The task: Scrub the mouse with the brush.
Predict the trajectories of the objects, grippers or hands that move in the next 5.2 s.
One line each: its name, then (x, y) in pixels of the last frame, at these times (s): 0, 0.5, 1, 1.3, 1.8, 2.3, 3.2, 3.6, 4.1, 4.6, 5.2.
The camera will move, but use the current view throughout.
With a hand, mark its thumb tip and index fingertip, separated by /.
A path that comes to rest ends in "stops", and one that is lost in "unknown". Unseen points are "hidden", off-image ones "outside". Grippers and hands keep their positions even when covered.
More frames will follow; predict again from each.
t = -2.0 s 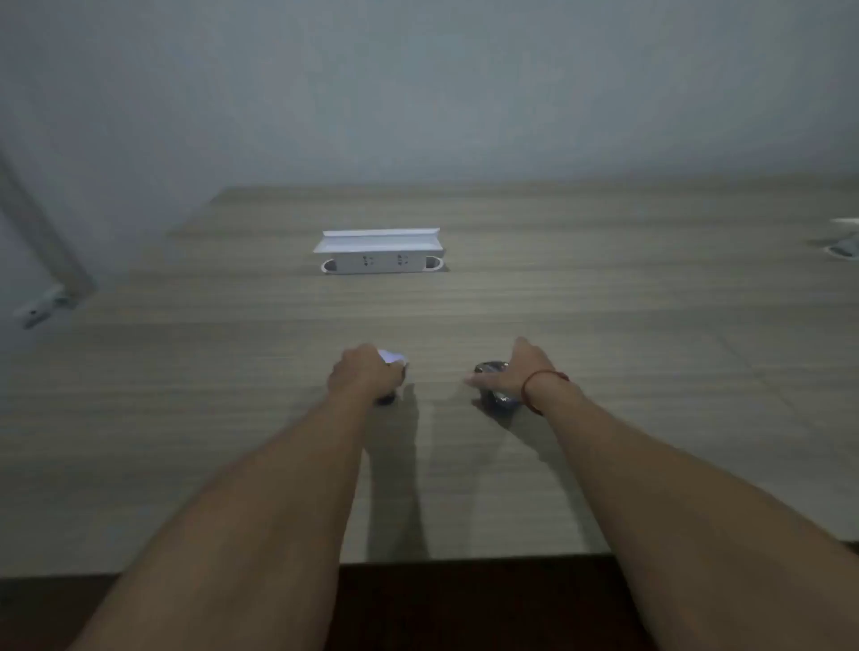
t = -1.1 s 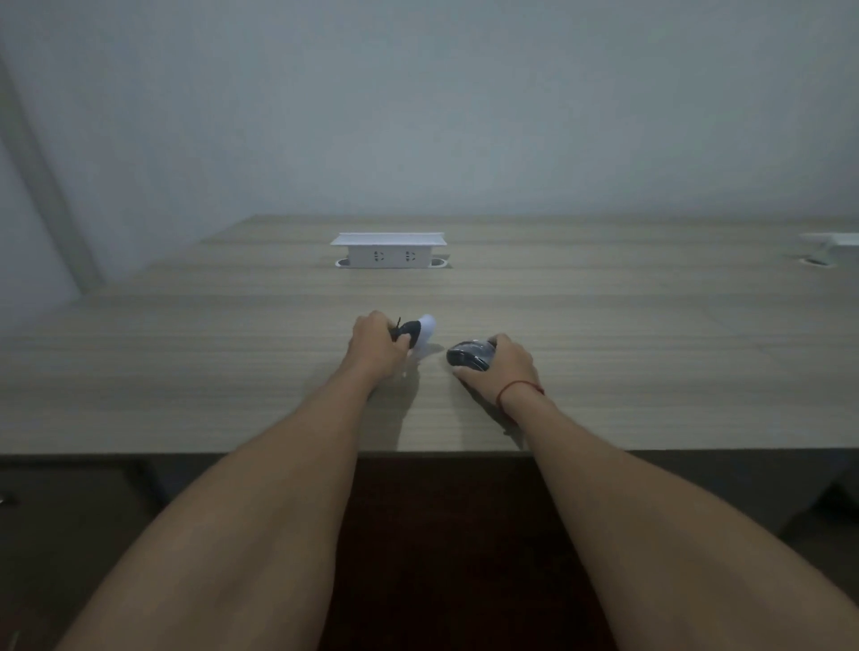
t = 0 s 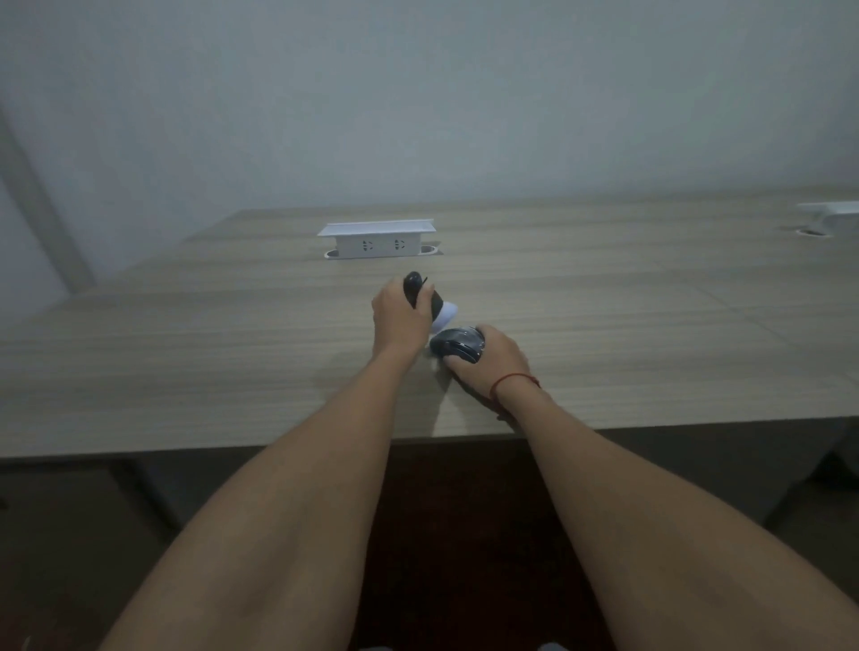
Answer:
black-handled brush with white bristles: (429, 301) (445, 305) (435, 300) (431, 316) (432, 307) (425, 317) (400, 313) (404, 312) (413, 316) (428, 307) (411, 324)
left hand: (427, 284)/(416, 300) (440, 286)/(432, 302) (432, 284)/(423, 296) (431, 300)/(422, 307) (427, 288)/(417, 301) (426, 300)/(413, 305) (407, 305)/(392, 311) (409, 303)/(396, 310) (415, 300)/(404, 314) (425, 291)/(415, 307) (420, 313)/(411, 325)

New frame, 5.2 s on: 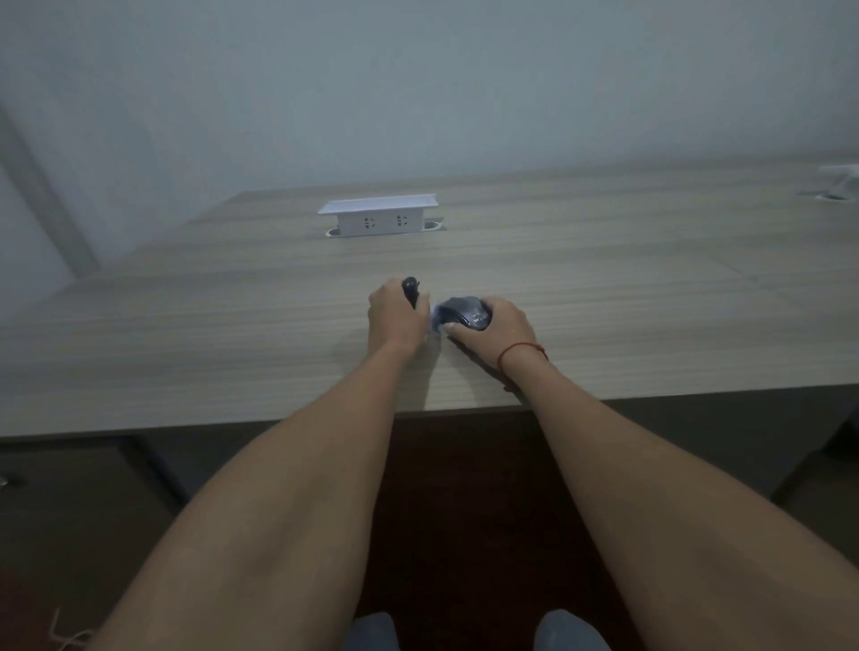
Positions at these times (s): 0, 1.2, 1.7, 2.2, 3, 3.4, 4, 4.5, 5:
black-handled brush with white bristles: (415, 298) (441, 305) (430, 307) (447, 292) (436, 303) (428, 311) (423, 304) (428, 278) (412, 298)
left hand: (423, 287)/(414, 299) (437, 281)/(430, 299) (431, 287)/(423, 302) (445, 266)/(433, 281) (434, 287)/(424, 306) (430, 298)/(422, 313) (426, 289)/(414, 305) (437, 263)/(420, 274) (421, 286)/(401, 298)
right hand: (437, 326)/(460, 312) (478, 296)/(477, 308) (478, 295)/(480, 312) (479, 297)/(478, 316) (477, 297)/(477, 313) (479, 296)/(479, 312) (478, 296)/(480, 307) (446, 332)/(470, 308) (436, 334)/(465, 311)

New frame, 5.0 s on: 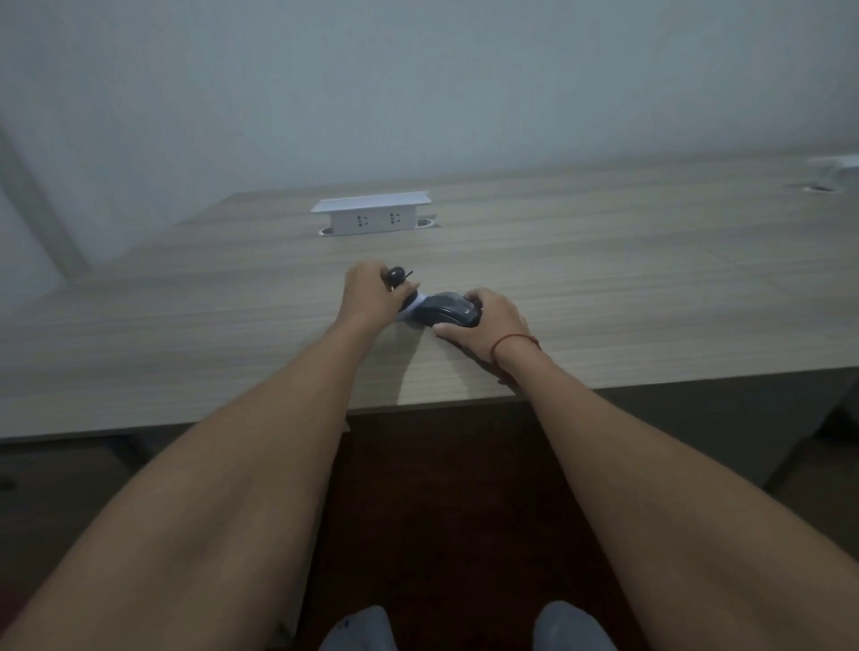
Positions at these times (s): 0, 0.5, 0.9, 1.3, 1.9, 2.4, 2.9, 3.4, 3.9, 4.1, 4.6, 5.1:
black-handled brush with white bristles: (405, 293) (409, 284) (407, 281) (410, 299) (423, 278) (427, 278) (437, 282) (414, 286) (411, 292) (414, 282) (417, 299) (418, 303)
left hand: (414, 280)/(394, 293) (423, 273)/(408, 278) (419, 273)/(408, 279) (422, 283)/(407, 287) (437, 262)/(420, 268) (433, 261)/(422, 269) (444, 264)/(431, 275) (422, 271)/(409, 282) (421, 280)/(405, 296) (418, 265)/(405, 279) (424, 284)/(413, 297) (425, 286)/(415, 299)
right hand: (429, 328)/(458, 305) (444, 332)/(453, 299) (442, 331)/(453, 297) (463, 329)/(471, 291) (422, 326)/(457, 303) (421, 327)/(457, 305) (429, 325)/(462, 299) (436, 334)/(461, 303) (441, 331)/(461, 296) (445, 331)/(462, 296) (444, 303)/(465, 299) (449, 298)/(466, 299)

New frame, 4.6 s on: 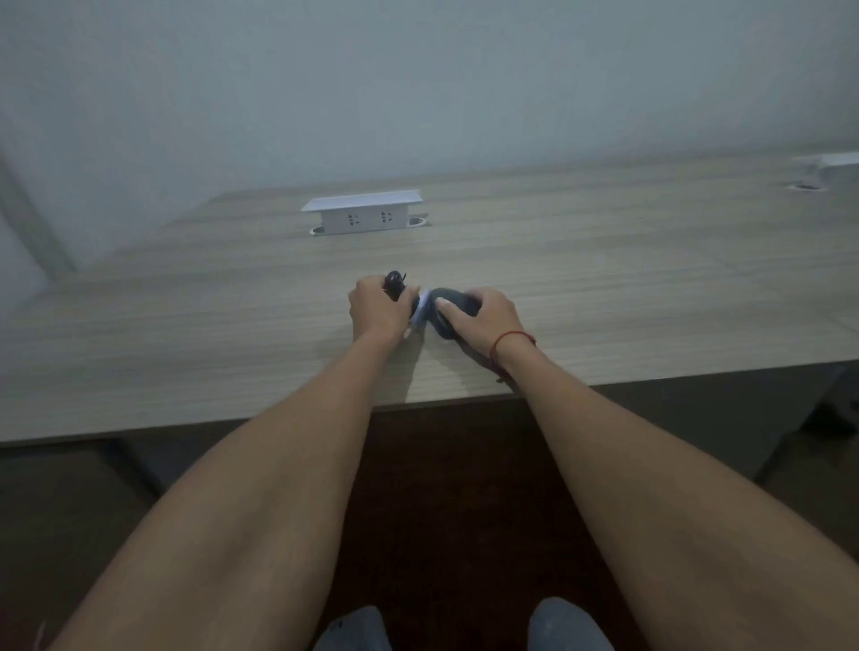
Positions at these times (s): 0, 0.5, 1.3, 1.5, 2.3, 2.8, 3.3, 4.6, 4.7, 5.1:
black-handled brush with white bristles: (408, 298) (410, 302) (417, 288) (416, 293) (415, 291) (432, 273) (440, 270) (423, 286) (417, 303) (414, 300)
left hand: (415, 283)/(404, 297) (416, 285)/(406, 299) (420, 272)/(411, 283) (417, 274)/(410, 289) (422, 273)/(411, 289) (436, 253)/(418, 263) (448, 252)/(430, 264) (430, 273)/(407, 292) (430, 288)/(410, 296) (428, 282)/(409, 294)
right hand: (436, 302)/(456, 298) (440, 297)/(458, 298) (444, 298)/(460, 299) (446, 298)/(462, 299) (439, 292)/(464, 298) (429, 326)/(458, 304) (426, 327)/(453, 306) (434, 300)/(467, 309) (425, 307)/(468, 306) (437, 319)/(474, 276)

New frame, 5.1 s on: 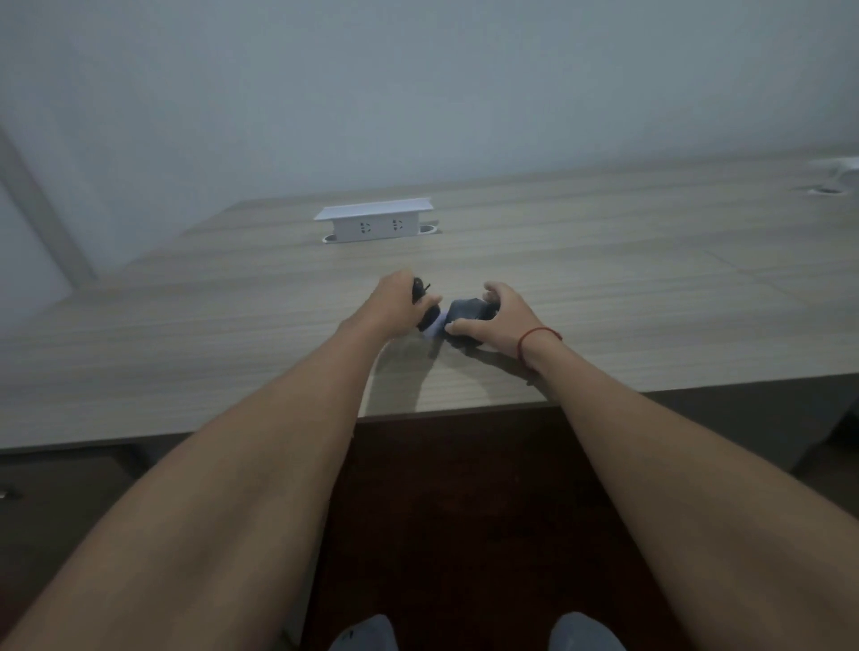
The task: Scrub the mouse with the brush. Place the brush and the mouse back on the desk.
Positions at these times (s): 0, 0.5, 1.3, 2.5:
black-handled brush with white bristles: (425, 309) (442, 273) (410, 314) (400, 299)
dark computer mouse: (470, 318) (468, 318) (461, 315) (459, 293)
left hand: (440, 290)/(420, 302) (447, 258)/(430, 275) (402, 296)/(376, 301) (420, 312)/(375, 283)
right hand: (449, 327)/(485, 284) (449, 326)/(474, 289) (446, 316)/(472, 286) (456, 310)/(462, 309)

